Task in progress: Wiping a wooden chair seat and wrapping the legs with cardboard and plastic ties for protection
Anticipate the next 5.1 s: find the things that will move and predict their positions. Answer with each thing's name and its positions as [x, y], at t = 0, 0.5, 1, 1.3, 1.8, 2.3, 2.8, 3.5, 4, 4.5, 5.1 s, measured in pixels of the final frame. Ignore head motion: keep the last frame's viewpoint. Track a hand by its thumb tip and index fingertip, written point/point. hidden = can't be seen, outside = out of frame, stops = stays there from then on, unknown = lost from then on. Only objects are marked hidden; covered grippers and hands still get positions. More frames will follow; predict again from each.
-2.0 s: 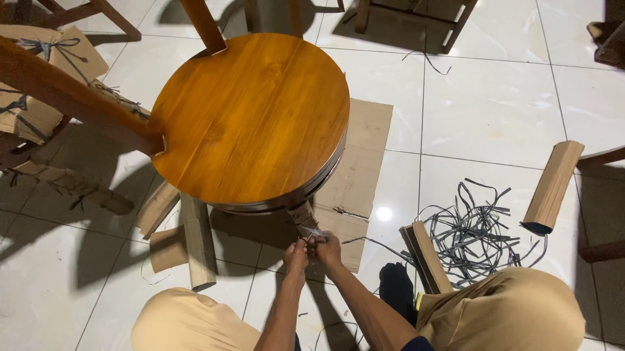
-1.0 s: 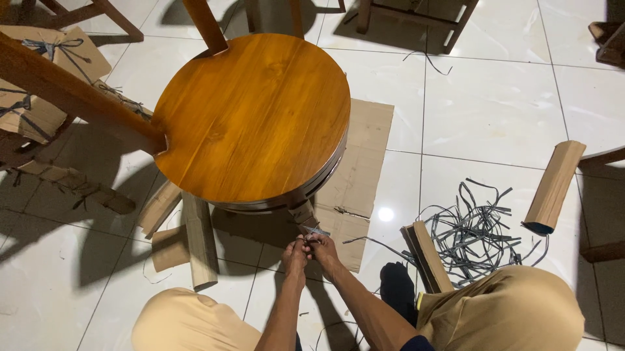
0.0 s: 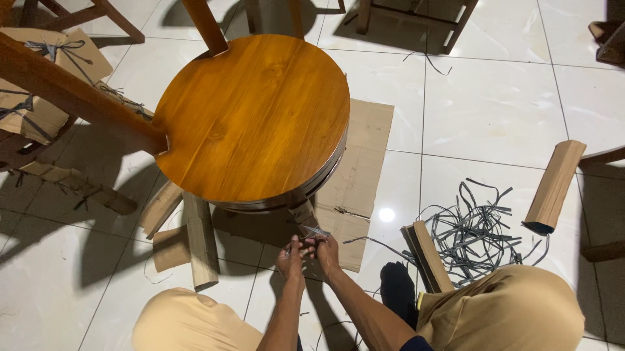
right hand: [319, 237]/[317, 237] [312, 246]/[309, 245] [311, 248]/[309, 248] [309, 245]/[308, 244] [306, 236]/[305, 240] [309, 236]/[307, 236] stops

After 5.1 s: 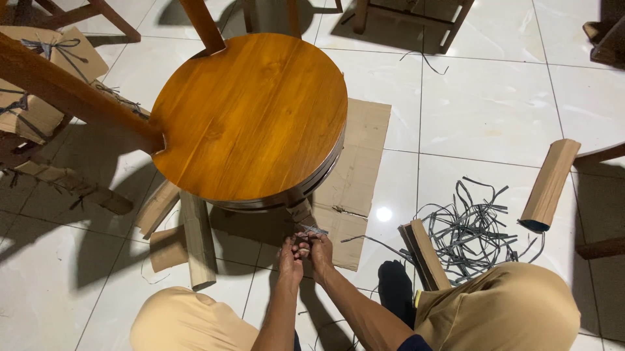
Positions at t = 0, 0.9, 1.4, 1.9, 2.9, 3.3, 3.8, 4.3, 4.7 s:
short dark plastic tie: [301, 245] [301, 243] [308, 238] [308, 246] [314, 242] [310, 238] stops
left hand: [290, 237]/[289, 241] [286, 236]/[286, 240] [288, 232]/[279, 237] [292, 241]/[281, 239] [304, 233]/[301, 244] [303, 233]/[301, 240] [305, 233]/[305, 238] [309, 233]/[308, 237] [306, 235]/[309, 234]
right hand: [311, 234]/[308, 233] [309, 234]/[311, 233] [324, 225]/[322, 223] [329, 219]/[325, 224] [335, 220]/[330, 224] [316, 231]/[314, 232] [311, 236]/[312, 238] [310, 240]/[310, 240] [313, 239]/[314, 234]

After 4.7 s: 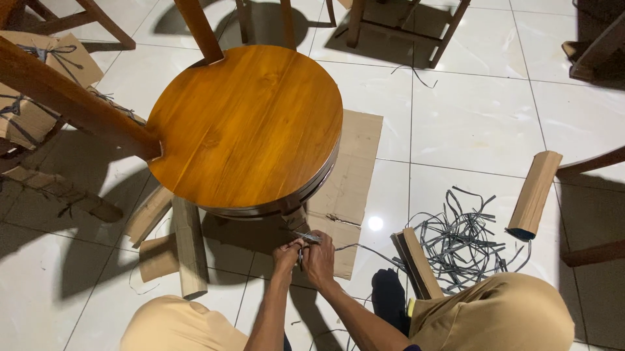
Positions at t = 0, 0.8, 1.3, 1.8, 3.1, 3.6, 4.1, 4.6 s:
left hand: [299, 243]/[302, 242] [303, 242]/[301, 244] [299, 242]/[300, 248] [296, 246]/[296, 254] [299, 246]/[296, 246] stops
right hand: [306, 248]/[308, 243] [306, 248]/[308, 257] [303, 243]/[302, 246] [298, 240]/[300, 240] [294, 239]/[299, 241] stops

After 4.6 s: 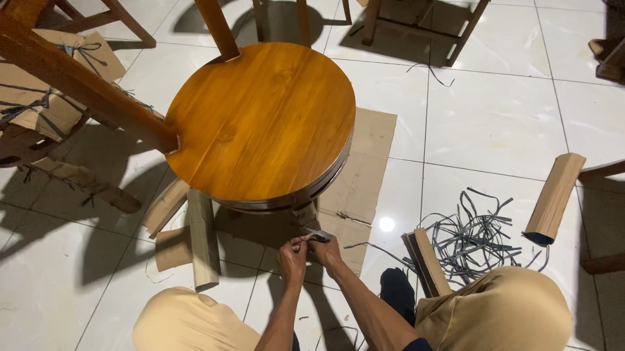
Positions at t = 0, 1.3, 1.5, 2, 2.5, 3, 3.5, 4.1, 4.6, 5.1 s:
short dark plastic tie: [306, 241] [312, 238] [312, 238] [307, 254] [309, 250] [315, 250] hidden hidden hidden hidden
long dark plastic tie: [378, 248] [378, 248] [378, 248] [378, 248] [375, 231] [378, 232] [331, 236] [324, 233] [360, 191] [318, 209]
left hand: [304, 244]/[303, 243] [299, 229]/[300, 237] [299, 229]/[301, 234] [300, 239]/[301, 240] [306, 244]/[301, 247] [315, 247]/[312, 245] [318, 243]/[314, 243] [315, 246]/[313, 245] [305, 234]/[300, 236] [306, 232]/[300, 233]
right hand: [304, 237]/[304, 240] [319, 230]/[317, 233] [320, 227]/[318, 230] [343, 259]/[345, 261] [362, 247]/[366, 244] [367, 250]/[379, 241] [313, 263]/[315, 247] [317, 253]/[321, 252] [365, 208]/[365, 211] [321, 225]/[319, 229]

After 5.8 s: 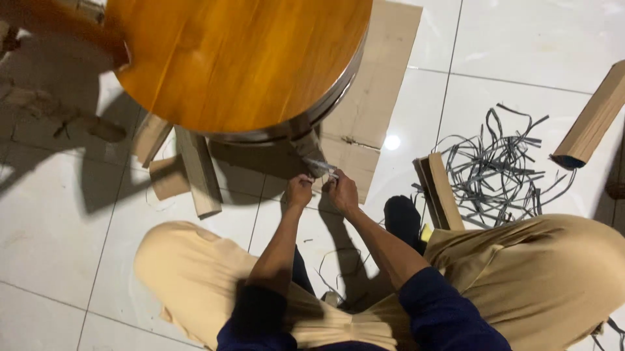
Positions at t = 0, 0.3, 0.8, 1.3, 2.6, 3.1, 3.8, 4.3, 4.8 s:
long dark plastic tie: [318, 179] [320, 177] [320, 191] [321, 196] [321, 191] [324, 191] [324, 182] [331, 180] [323, 185]
left hand: [310, 180]/[311, 181] [311, 181]/[315, 182] [314, 197]/[317, 201] [319, 205]/[323, 208] [318, 197]/[317, 195] [316, 192]/[318, 195] [305, 178]/[300, 182] [307, 186]/[305, 182] [307, 181]/[307, 182]
right hand: [333, 179]/[332, 177] [325, 182]/[325, 183] [324, 190]/[322, 192] [324, 201]/[325, 206] [328, 197]/[327, 197] [328, 196]/[330, 198] [345, 171]/[341, 171] [345, 165]/[344, 166] [332, 188]/[334, 170]

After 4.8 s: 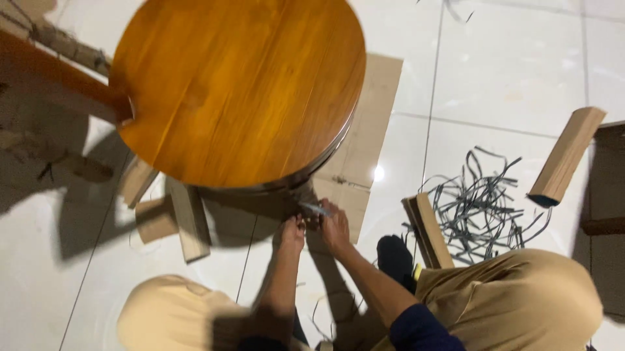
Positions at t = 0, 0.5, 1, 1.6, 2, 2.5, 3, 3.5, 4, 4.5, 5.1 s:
left hand: [293, 216]/[293, 217] [296, 218]/[301, 217] [304, 219]/[306, 223] [304, 221]/[305, 229] [306, 219]/[310, 224] [308, 218]/[308, 220] [309, 221]/[309, 223] [309, 221]/[302, 227] [306, 224]/[306, 228] [306, 224]/[305, 228] [307, 232]/[304, 227]
right hand: [318, 224]/[320, 206] [316, 224]/[320, 217] [316, 218]/[315, 217] [318, 221]/[315, 218] [315, 221]/[313, 223] [313, 225]/[310, 227] [313, 230]/[312, 231] [314, 228]/[313, 229] [314, 225]/[310, 229] [311, 222]/[310, 229] [316, 220]/[314, 223]

